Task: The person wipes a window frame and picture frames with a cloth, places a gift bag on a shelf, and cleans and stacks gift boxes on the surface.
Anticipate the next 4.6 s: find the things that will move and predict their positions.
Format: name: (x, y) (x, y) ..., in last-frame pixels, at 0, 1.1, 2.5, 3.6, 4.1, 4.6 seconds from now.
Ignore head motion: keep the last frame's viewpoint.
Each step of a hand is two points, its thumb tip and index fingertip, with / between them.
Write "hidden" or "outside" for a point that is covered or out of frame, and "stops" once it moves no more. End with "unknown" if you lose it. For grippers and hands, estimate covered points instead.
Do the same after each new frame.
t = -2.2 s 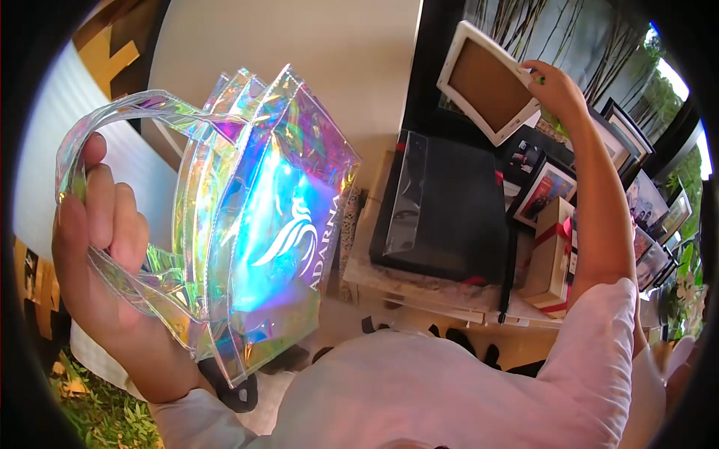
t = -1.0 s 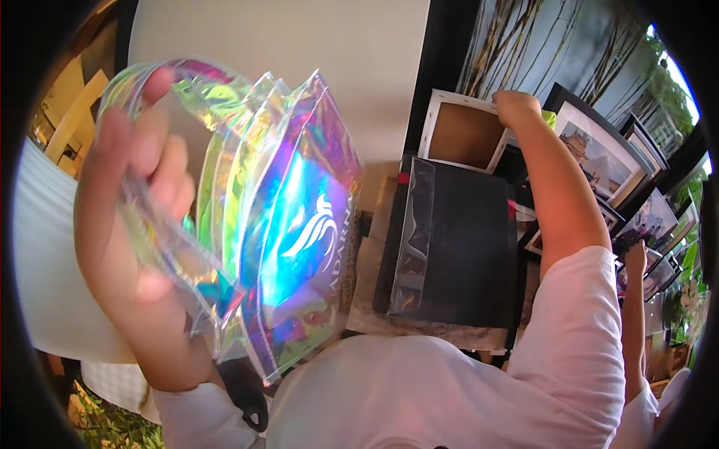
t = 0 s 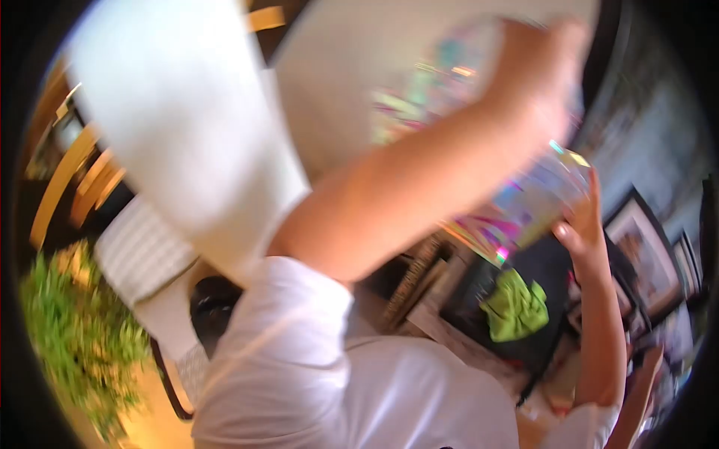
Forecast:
iridescent gift bags: (494, 180) (431, 225) (574, 153) (636, 170) (619, 207) (611, 176)
left hand: (573, 20)/(573, 39) (484, 142)/(443, 45) (532, 140)/(525, 97) (612, 246)/(633, 215) (579, 196)/(587, 145) (580, 152)/(576, 142)
right hand: (561, 229)/(583, 170) (538, 162)/(536, 120) (617, 194)/(641, 165) (660, 228)/(666, 219) (679, 237)/(679, 226) (639, 256)/(648, 223)

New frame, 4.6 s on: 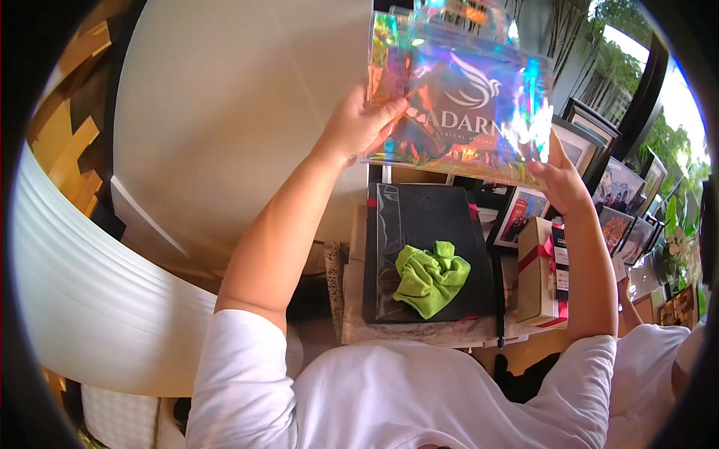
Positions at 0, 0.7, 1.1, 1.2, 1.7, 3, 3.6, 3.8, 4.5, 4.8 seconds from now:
iridescent gift bags: (458, 103) (447, 147) (435, 129) (431, 119) (451, 114) (438, 138) (435, 141) (435, 140) (428, 141) (427, 140)
left hand: (406, 101)/(399, 91) (412, 196)/(400, 139) (400, 186)/(383, 127) (389, 186)/(378, 134) (410, 192)/(406, 129) (396, 160)/(382, 142) (389, 166)/(377, 127) (390, 165)/(375, 129) (388, 174)/(375, 138) (386, 170)/(380, 136)
right hand: (534, 165)/(529, 122) (479, 172)/(493, 147) (497, 153)/(496, 130) (514, 150)/(512, 122) (526, 166)/(549, 124) (473, 162)/(490, 148) (467, 165)/(492, 150) (466, 165)/(490, 150) (462, 165)/(479, 150) (461, 160)/(483, 147)

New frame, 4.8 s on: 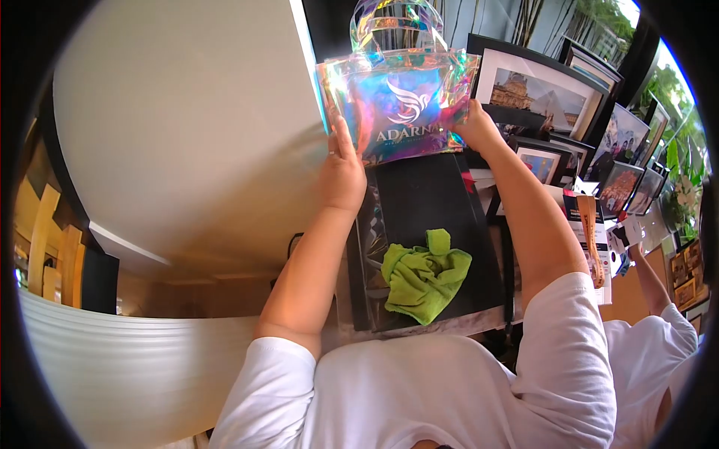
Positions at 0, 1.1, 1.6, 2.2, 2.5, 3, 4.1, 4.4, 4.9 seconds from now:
iridescent gift bags: (398, 108) (405, 116) (404, 117) (403, 124) (404, 125) (402, 120) (406, 135) stops
left hand: (352, 155)/(335, 117) (358, 164)/(341, 159) (358, 170)/(347, 177) (355, 179)/(344, 180) (353, 176)/(343, 177) (352, 171)/(340, 175) (360, 166)/(339, 153) (364, 159)/(338, 150) (368, 169)/(336, 141)
right hand: (444, 123)/(469, 104) (454, 150)/(482, 141) (443, 164)/(463, 157) (444, 173)/(462, 164) (453, 160)/(461, 157) (446, 153)/(466, 149) (447, 145)/(467, 139) (444, 149)/(463, 143) (440, 146)/(467, 127)

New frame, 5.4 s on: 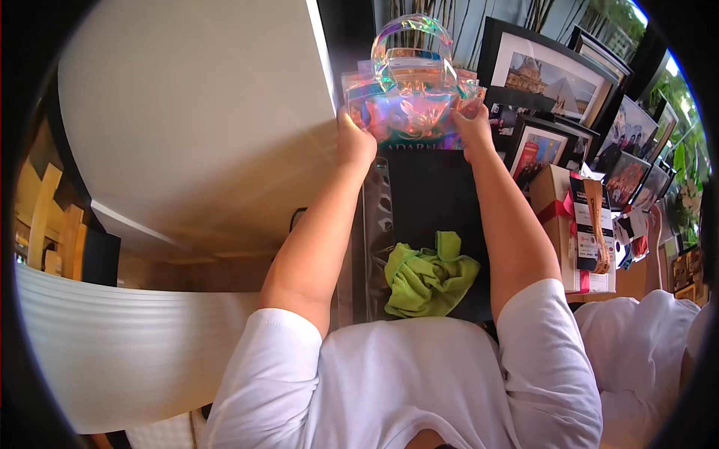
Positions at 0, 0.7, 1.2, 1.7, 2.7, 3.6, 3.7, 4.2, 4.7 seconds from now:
green cleaning cloth: (430, 277) (430, 277) (430, 277) (427, 273) (421, 265) (654, 236) (638, 253) (643, 253) (526, 323)
kraft gift box with pink ribbon and floral tag: (573, 229) (573, 229) (573, 229) (573, 229) (573, 229) (582, 249) (580, 248) (550, 255) (445, 260)
conference badge with orange lanyard: (593, 223) (593, 223) (593, 223) (593, 223) (593, 223) (593, 223) (593, 223) (560, 240) (453, 248)
left hand: (365, 129)/(342, 105) (337, 252)/(323, 230) (315, 432)/(310, 426) (264, 437)/(231, 425) (276, 447)/(254, 426) (580, 246)/(545, 221) (578, 249)/(546, 218) (526, 261)/(508, 219) (406, 261)/(406, 233)
right hand: (450, 109)/(465, 102) (397, 75)/(417, 48) (245, 246)/(230, 252) outside/(295, 446) (431, 291)/(431, 261) (667, 224)/(669, 206) (650, 235)/(652, 220) (652, 247)/(654, 227) (539, 303)/(537, 284)

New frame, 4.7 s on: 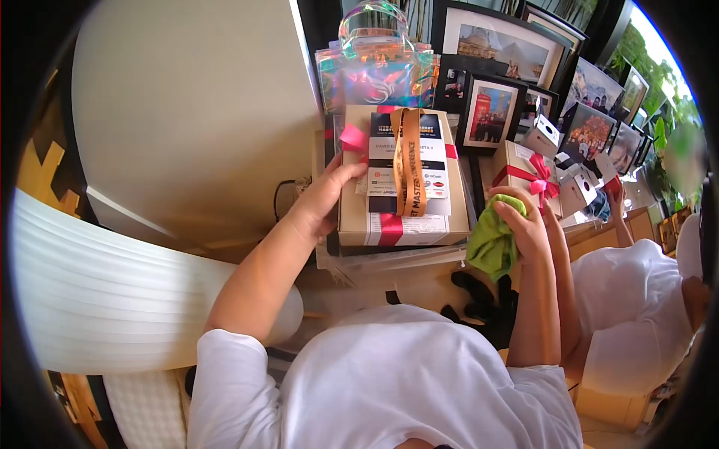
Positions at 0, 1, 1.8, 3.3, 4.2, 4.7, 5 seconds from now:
green cleaning cloth: (494, 238) (462, 218) (532, 146) (537, 95) (504, 63) (559, 116) (567, 137)
conference badge with orange lanyard: (408, 162) (423, 148) (392, 29) (428, 3) outside (395, 81) (394, 91)
left hand: (364, 165)/(367, 155) (406, 144)/(379, 133) (362, 48)/(367, 28) (366, 14)/outside (383, 7)/outside (379, 87)/(391, 79) (380, 105)/(392, 92)
right hand: (498, 204)/(494, 192) (466, 169)/(433, 150) (553, 91)/(525, 72) (525, 51)/(521, 50) (524, 11)/(506, 13) (579, 55)/(558, 49) (589, 80)/(570, 71)

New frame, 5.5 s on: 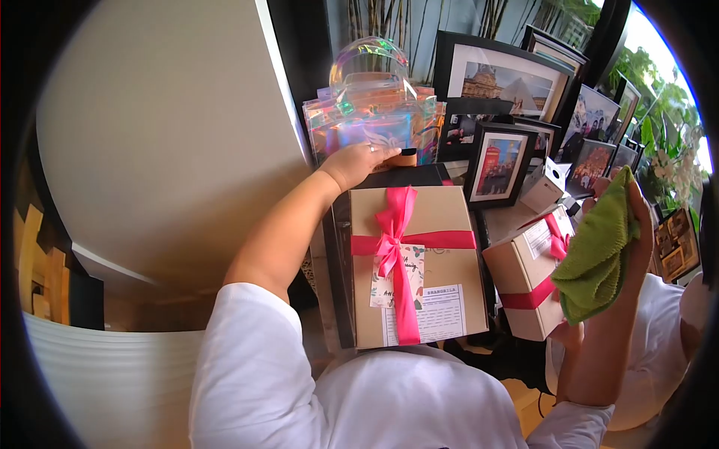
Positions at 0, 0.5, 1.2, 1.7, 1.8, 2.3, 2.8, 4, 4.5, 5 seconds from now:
green cleaning cloth: (595, 249) (557, 368) (514, 381) (513, 261) (474, 173) (437, 229) (505, 390) (588, 393) outside outside
kraft gift box with pink ribbon and floral tag: (416, 265) (416, 265) (413, 287) (405, 246) (407, 244) (396, 242) (408, 244) stops
conference badge with orange lanyard: (398, 157) (398, 163) (386, 189) hidden hidden hidden hidden hidden hidden hidden
kraft gift box with large red bow: (530, 273) (530, 273) (530, 273) (530, 273) (530, 273) (530, 273) (530, 273) (499, 362) (347, 427) (313, 438)
left hand: (384, 161)/(399, 150) (385, 165)/(398, 152) (388, 349)/(355, 289) (389, 302)/(381, 252) (401, 317)/(402, 274) (389, 319)/(398, 279) (398, 325)/(403, 279) (480, 438)/(451, 380) outside/(312, 433) outside/(284, 446)
right hand: (632, 182)/(612, 169) (605, 318)/(574, 288) (510, 358)/(497, 310) (517, 229)/(519, 194) (474, 164)/(475, 139) (446, 224)/(438, 206) (517, 381)/(518, 378) (603, 393)/(611, 360) outside outside

